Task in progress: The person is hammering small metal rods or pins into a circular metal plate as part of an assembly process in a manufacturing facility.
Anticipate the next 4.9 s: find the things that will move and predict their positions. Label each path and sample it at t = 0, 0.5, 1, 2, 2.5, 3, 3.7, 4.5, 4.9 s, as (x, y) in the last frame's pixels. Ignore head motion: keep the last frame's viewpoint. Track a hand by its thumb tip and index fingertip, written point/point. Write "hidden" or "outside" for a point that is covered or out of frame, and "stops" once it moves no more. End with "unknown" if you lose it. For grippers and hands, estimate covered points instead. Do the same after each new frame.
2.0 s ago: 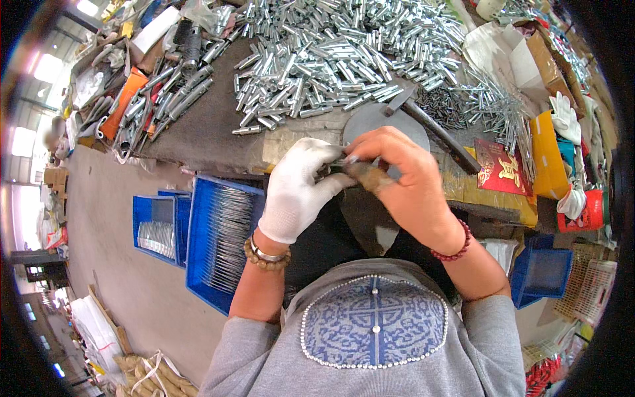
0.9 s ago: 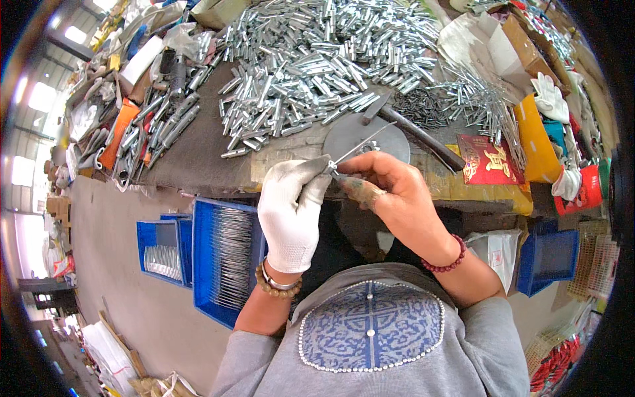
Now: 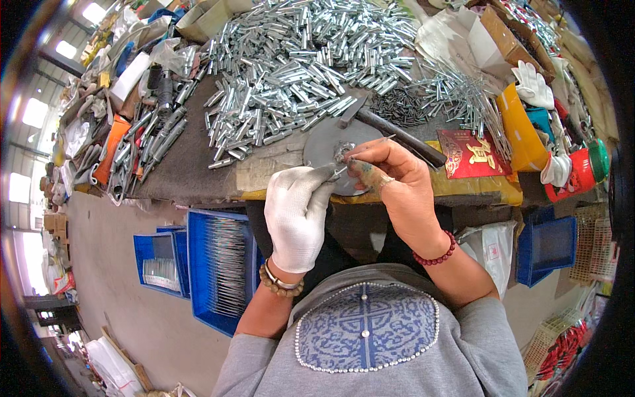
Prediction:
silver metal sleeve: (332, 176) (299, 164) (303, 161) (333, 173) (338, 176) (339, 178) (339, 179) (334, 186) (336, 184)
thin metal rod: hidden hidden hidden (415, 158) (403, 147) (362, 174) (359, 176) (366, 179) (369, 177)
left hand: (327, 187)/(325, 172) (297, 172)/(292, 161) (299, 175)/(295, 163) (324, 183)/(326, 170) (330, 186)/(327, 176) (330, 187)/(327, 174) (332, 187)/(327, 177) (324, 193)/(323, 184) (327, 192)/(325, 183)
right hand: (354, 173)/(352, 165) (313, 114)/(311, 118) (219, 75)/(219, 78) (433, 162)/(426, 135) (419, 166)/(420, 150) (393, 182)/(377, 170) (387, 179)/(376, 172) (421, 157)/(411, 138) (441, 133)/(433, 120)

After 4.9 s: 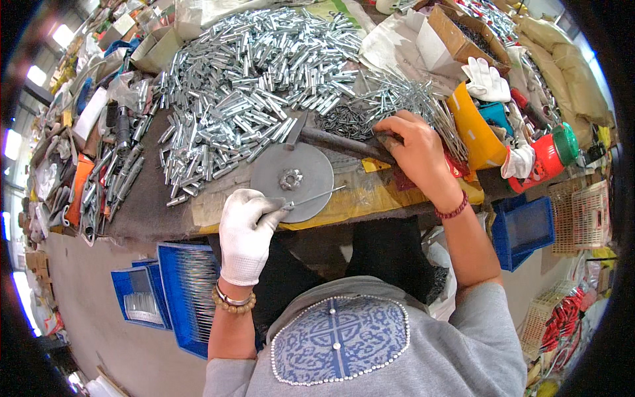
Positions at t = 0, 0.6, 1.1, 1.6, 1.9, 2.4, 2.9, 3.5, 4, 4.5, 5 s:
left hand: (280, 214)/(277, 206) (284, 212)/(280, 204) (282, 213)/(278, 206) (286, 213)/(280, 205) (286, 212)/(282, 204) (284, 213)/(280, 205) (284, 213)/(280, 206) (287, 208)/(280, 203) (299, 200)/(295, 197) (285, 212)/(279, 205) (290, 209)/(282, 202)
right hand: (390, 140)/(381, 128) (386, 133)/(381, 124) (391, 133)/(384, 123) (396, 128)/(381, 121) (403, 125)/(388, 112) (390, 136)/(381, 124) (393, 129)/(380, 123) (394, 125)/(384, 114) (322, 176)/(290, 152) (315, 193)/(299, 176) (317, 195)/(286, 175)

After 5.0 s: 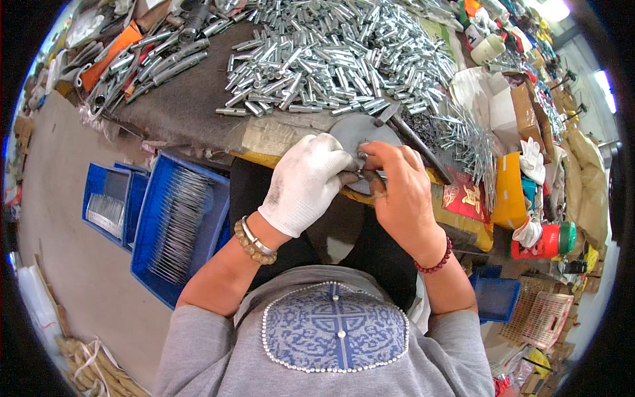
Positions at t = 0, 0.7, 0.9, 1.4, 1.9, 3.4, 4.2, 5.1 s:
hammer with dark handle: (413, 138) (410, 134) (400, 165) (411, 170) (389, 158) stops
silver metal sleeve: (355, 174) (354, 174) (353, 174) (353, 174) (351, 177) (185, 215) hidden hidden
left hand: (345, 178)/(345, 168) (343, 178)/(340, 170) (343, 180)/(340, 170) (341, 178)/(341, 169) (340, 179)/(341, 169) (191, 220)/(182, 213) (154, 197)/(149, 198) (213, 135)/(213, 117)
right hand: (380, 177)/(370, 145) (426, 165)/(429, 134) (425, 200)/(420, 164) (427, 207)/(420, 176) (402, 201)/(398, 185) (411, 165)/(409, 141) (398, 185)/(394, 160) (443, 174)/(444, 160)

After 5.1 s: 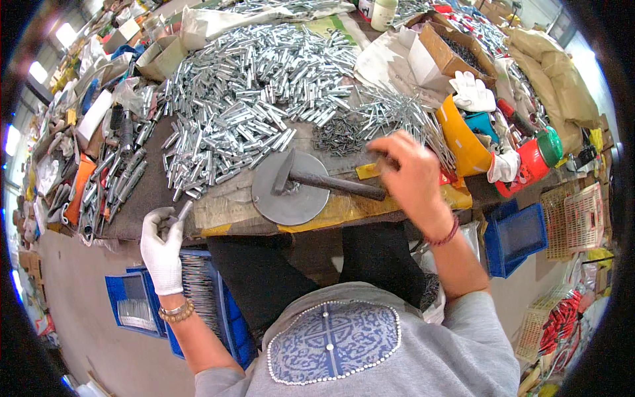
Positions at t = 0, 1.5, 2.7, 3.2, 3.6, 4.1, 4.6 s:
silver metal sleeve: (185, 210) (288, 206) (285, 213) (289, 210) stops
thin metal rod: hidden (314, 190) (315, 204) (319, 201) (304, 208) stops
left hand: (178, 223)/(172, 209) (283, 213)/(278, 205) stops
right hand: (378, 163)/(370, 150) (346, 193)/(326, 188) (355, 180)/(347, 169) (375, 153)/(375, 142) (310, 209)/(304, 197) (305, 215)/(303, 201) (317, 205)/(303, 188)

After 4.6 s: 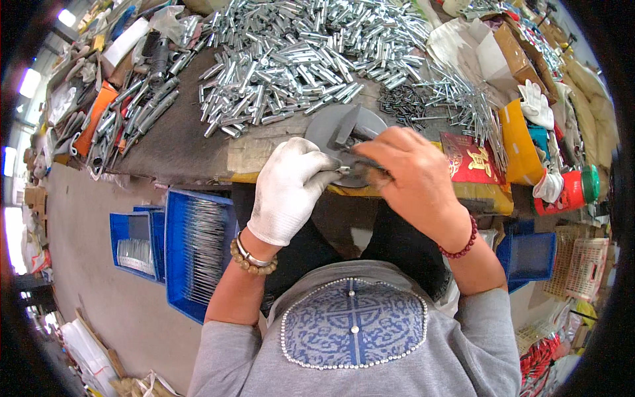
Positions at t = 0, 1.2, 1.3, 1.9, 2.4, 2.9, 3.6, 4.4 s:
silver metal sleeve: (342, 170) (339, 170) (340, 171) (332, 175) (213, 217) hidden hidden hidden
thin metal rod: (357, 171) (361, 172) (361, 178) (347, 206) (239, 237) hidden hidden hidden
silver metal sleeve: hidden hidden hidden hidden hidden hidden (205, 137) (321, 171)
left hand: (329, 177)/(328, 167) (328, 177)/(327, 166) (327, 177)/(327, 166) (330, 194)/(313, 163) (220, 224)/(205, 216) (196, 245)/(188, 246) (205, 141)/(193, 121) (321, 180)/(316, 165)
right hand: (374, 172)/(364, 150) (395, 179)/(380, 158) (389, 193)/(380, 176) (356, 237)/(354, 213) (404, 169)/(394, 142) (405, 165)/(397, 144) (380, 194)/(372, 173) (428, 147)/(422, 128)

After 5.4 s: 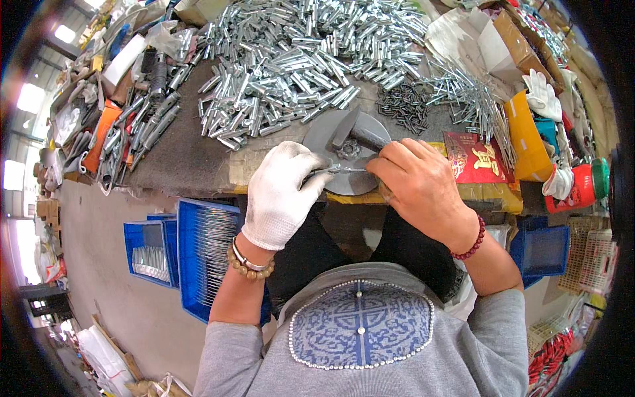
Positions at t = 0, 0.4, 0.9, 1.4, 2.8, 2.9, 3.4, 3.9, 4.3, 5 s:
silver metal sleeve: (332, 169) (338, 174) (339, 177) stops
thin metal rod: (354, 170) (356, 174) (367, 174) (373, 173) (376, 173) (377, 174) (378, 173) (361, 175) stops
left hand: (324, 178)/(322, 165) (326, 181)/(325, 171) (328, 185)/(328, 176) stops
right hand: (384, 181)/(382, 175) (382, 182)/(383, 177) (384, 187)/(378, 174) (425, 143)/(430, 132) (441, 136)/(426, 125) (442, 136)/(426, 125) (438, 136)/(428, 122) (366, 170)/(345, 129) (366, 174)/(351, 139) (368, 178)/(346, 146)

